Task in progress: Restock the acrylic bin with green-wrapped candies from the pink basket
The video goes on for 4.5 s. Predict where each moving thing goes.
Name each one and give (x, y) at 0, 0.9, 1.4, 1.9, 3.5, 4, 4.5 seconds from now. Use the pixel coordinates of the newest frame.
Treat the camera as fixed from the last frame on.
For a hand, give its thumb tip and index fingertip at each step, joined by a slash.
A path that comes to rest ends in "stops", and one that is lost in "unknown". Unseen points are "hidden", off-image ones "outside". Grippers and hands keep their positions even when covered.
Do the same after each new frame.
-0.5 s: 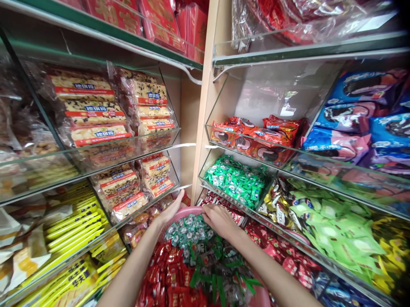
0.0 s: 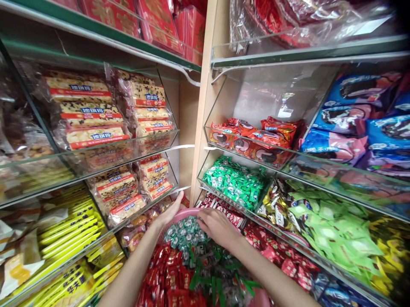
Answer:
right hand: (199, 219)/(199, 223) (212, 175)/(212, 174) (215, 168)/(216, 171) (211, 171)/(216, 176) (181, 222)/(188, 228) (199, 179)/(202, 188) (210, 171)/(211, 176)

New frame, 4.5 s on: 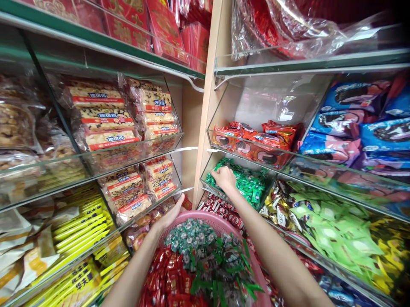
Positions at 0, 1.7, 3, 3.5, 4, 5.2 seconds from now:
pink basket of candies: (202, 269) (204, 266) (204, 266) (203, 266) (202, 266) (206, 260)
green-wrapped candy: hidden hidden (213, 183) (203, 185) hidden hidden
left hand: (182, 197)/(190, 221) (183, 196)/(188, 218) (185, 194)/(192, 218) (186, 194)/(190, 219) (185, 195)/(192, 218) (190, 193)/(195, 216)
right hand: (213, 172)/(214, 178) (193, 213)/(195, 217) (215, 182)/(216, 183) (205, 189)/(209, 197) (203, 220)/(211, 229) (243, 185)/(244, 186)

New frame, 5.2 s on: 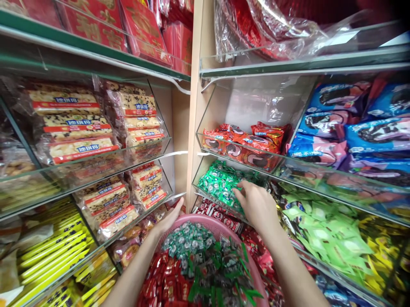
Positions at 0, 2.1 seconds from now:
right hand: (235, 190)/(236, 190) (207, 220)/(207, 224)

